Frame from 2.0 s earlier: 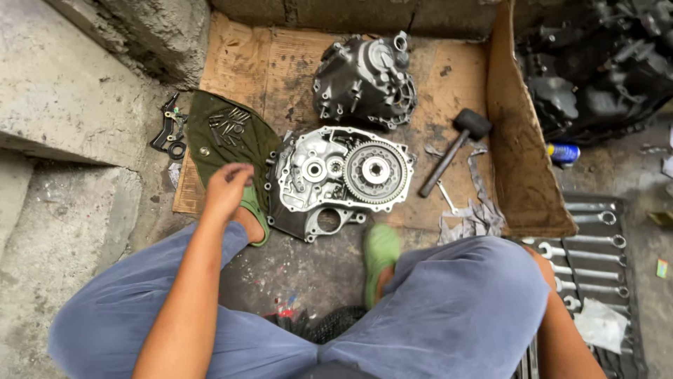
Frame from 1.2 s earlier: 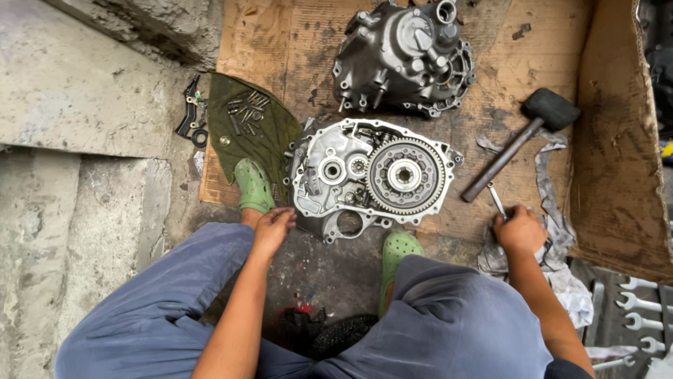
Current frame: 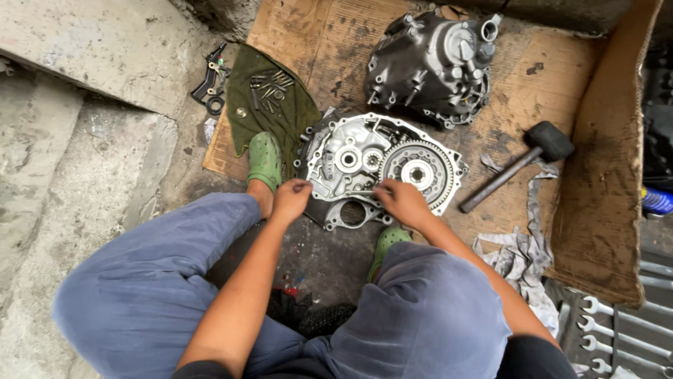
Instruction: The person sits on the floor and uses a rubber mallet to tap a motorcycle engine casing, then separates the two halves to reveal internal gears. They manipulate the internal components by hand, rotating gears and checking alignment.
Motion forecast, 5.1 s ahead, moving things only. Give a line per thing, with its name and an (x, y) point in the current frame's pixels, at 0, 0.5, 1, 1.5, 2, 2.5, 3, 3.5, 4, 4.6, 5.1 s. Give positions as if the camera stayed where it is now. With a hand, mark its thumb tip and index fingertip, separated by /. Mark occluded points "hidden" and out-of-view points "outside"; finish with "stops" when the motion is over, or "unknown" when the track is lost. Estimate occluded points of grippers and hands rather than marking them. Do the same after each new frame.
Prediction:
small silver combination wrench: (360, 193) (344, 175) (340, 179) (339, 172) (341, 170) (341, 172) (338, 170) (332, 166) (333, 167) (451, 125) (460, 107)
left hand: (311, 184)/(311, 183) (326, 187)/(322, 187) (325, 187)/(322, 187) (332, 185)/(323, 186) (333, 182)/(323, 185) (332, 180)/(323, 181) (331, 181)/(322, 183) (330, 188)/(320, 189) (332, 188)/(321, 184) (321, 176)/(313, 172) (369, 153)/(361, 137)
right hand: (380, 190)/(382, 189) (351, 172)/(357, 167) (352, 175)/(356, 168) (344, 169)/(348, 156) (345, 169)/(352, 158) (345, 169)/(355, 165) (343, 169)/(349, 160) (335, 161)/(338, 152) (345, 156)/(340, 151) (475, 141)/(480, 144) (470, 125)/(467, 118)

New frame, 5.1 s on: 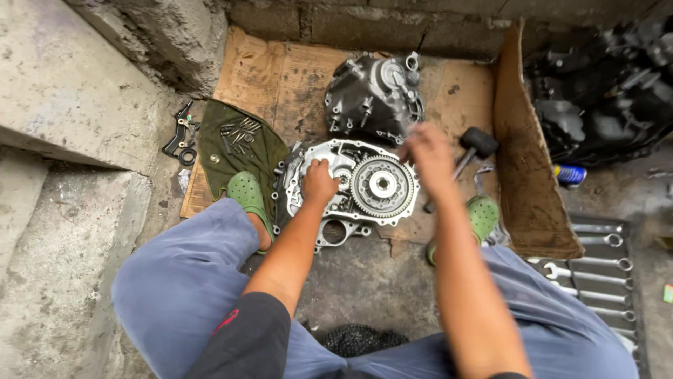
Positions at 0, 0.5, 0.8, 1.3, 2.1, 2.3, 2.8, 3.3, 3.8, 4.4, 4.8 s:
small silver combination wrench: (403, 124) (405, 158) (392, 166) (401, 166) (369, 178) (327, 204) (313, 224) (332, 174) (306, 224) (320, 189) (319, 220)
left hand: (337, 180)/(327, 167) (326, 185)/(321, 175) (322, 189)/(321, 176) (317, 185)/(322, 176) (316, 175)/(314, 168) (300, 185)/(295, 185) (307, 191)/(303, 189) stops
right hand: (413, 137)/(410, 132) (403, 172)/(400, 169) (394, 177)/(391, 175) (401, 178)/(397, 175) (368, 180)/(369, 177) (332, 207)/(337, 203) (311, 221)/(309, 225) (333, 178)/(336, 176) (305, 219)/(302, 221) (330, 185)/(334, 182) (315, 212)/(315, 215)

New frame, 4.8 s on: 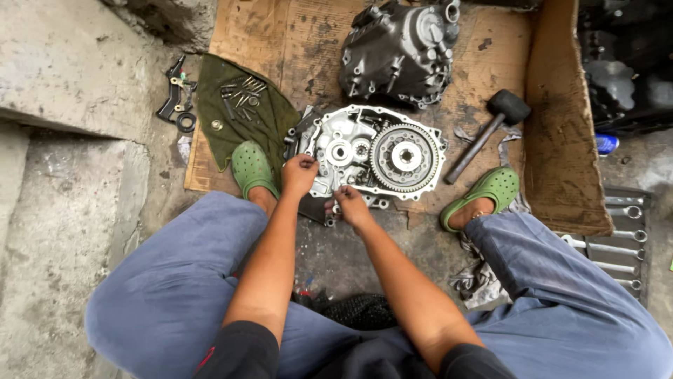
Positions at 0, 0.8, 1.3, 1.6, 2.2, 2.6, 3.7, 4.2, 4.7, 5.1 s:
small silver combination wrench: (334, 192) (340, 157) (319, 194) (336, 187) (324, 195) (316, 194) (324, 170) (324, 169) (324, 170) (329, 179)
left hand: (322, 157)/(317, 155) (322, 157)/(316, 155) (321, 156)/(316, 154) (321, 156)/(316, 154) (322, 156)/(316, 153) (323, 156)/(317, 154) (322, 155)/(317, 148) (320, 161)/(313, 155) (322, 158)/(314, 138) (322, 163)/(310, 137)
right hand: (331, 183)/(330, 185) (348, 160)/(352, 154) (315, 191)/(312, 192) (333, 186)/(335, 189) (324, 189)/(317, 194) (315, 190)/(309, 189) (321, 165)/(321, 174) (320, 162)/(325, 173) (321, 165)/(323, 190) (324, 195)/(349, 168)

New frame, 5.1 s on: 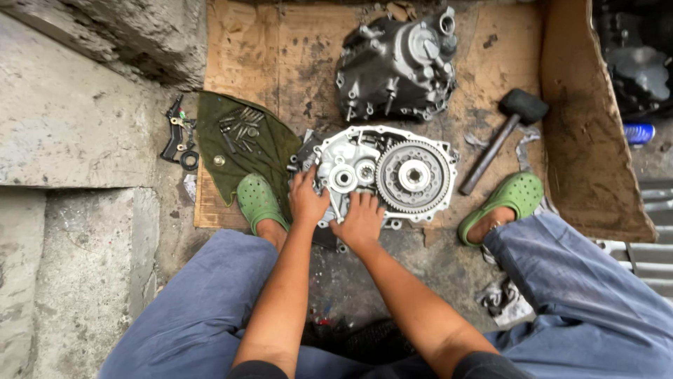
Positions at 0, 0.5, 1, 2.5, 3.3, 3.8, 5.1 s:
small silver combination wrench: (334, 205) (334, 209) (338, 204) (338, 195) (331, 170) (330, 199) (328, 203)
left hand: (326, 189)/(311, 164) (337, 202)/(293, 174) (336, 200)/(292, 177) (325, 189)/(313, 183) (327, 190)/(315, 184) (327, 187)/(315, 181) (313, 185)/(316, 181)
right hand: (331, 223)/(355, 192) (333, 220)/(360, 175) (347, 212)/(362, 176) (340, 191)/(345, 189) (337, 165)/(342, 158) (324, 194)/(325, 199) (325, 197)/(322, 203)

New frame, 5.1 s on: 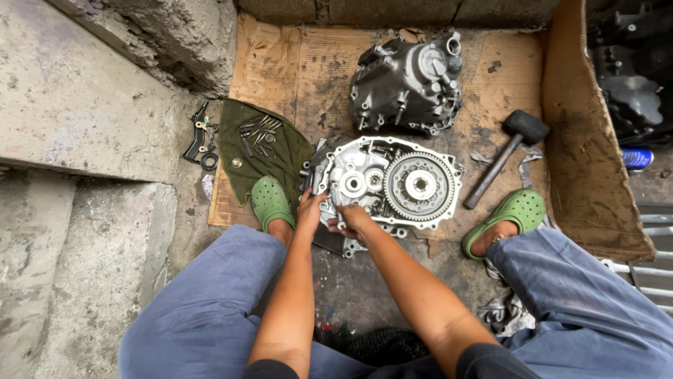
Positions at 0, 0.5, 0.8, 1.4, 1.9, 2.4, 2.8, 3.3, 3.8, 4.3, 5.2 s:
small silver combination wrench: (338, 208) (344, 174) (349, 203) (344, 179) (343, 219) (348, 176) (344, 223) (353, 202) (347, 218) (353, 203) (346, 225)
right hand: (336, 203)/(333, 209) (352, 170)/(355, 164) (342, 198)/(341, 202) (351, 172)/(354, 167) (340, 217)/(338, 223) (359, 177)/(364, 173) (341, 221)/(337, 224) (362, 202)/(366, 200) (348, 216)/(345, 219) (355, 204)/(360, 198) (341, 222)/(344, 224)

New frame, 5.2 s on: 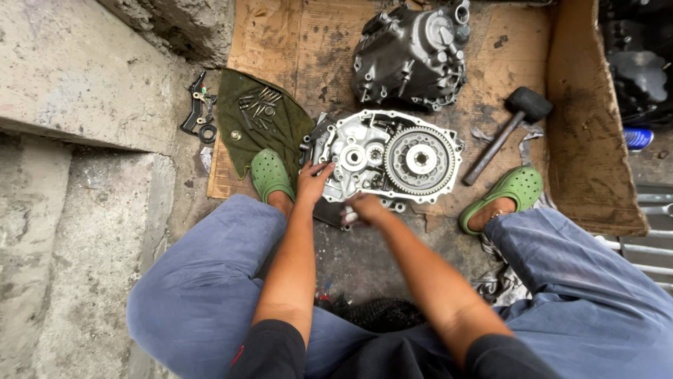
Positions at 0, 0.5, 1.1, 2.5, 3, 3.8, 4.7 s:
small silver combination wrench: (346, 198) (358, 182) (337, 201) (348, 160) (337, 198) (361, 163) (351, 154)
right hand: (341, 195)/(344, 197) (355, 174)/(355, 179) (336, 199)/(332, 200) (358, 160)/(361, 155) (331, 197)/(330, 199) (357, 156)/(357, 159) (356, 147)/(360, 143)

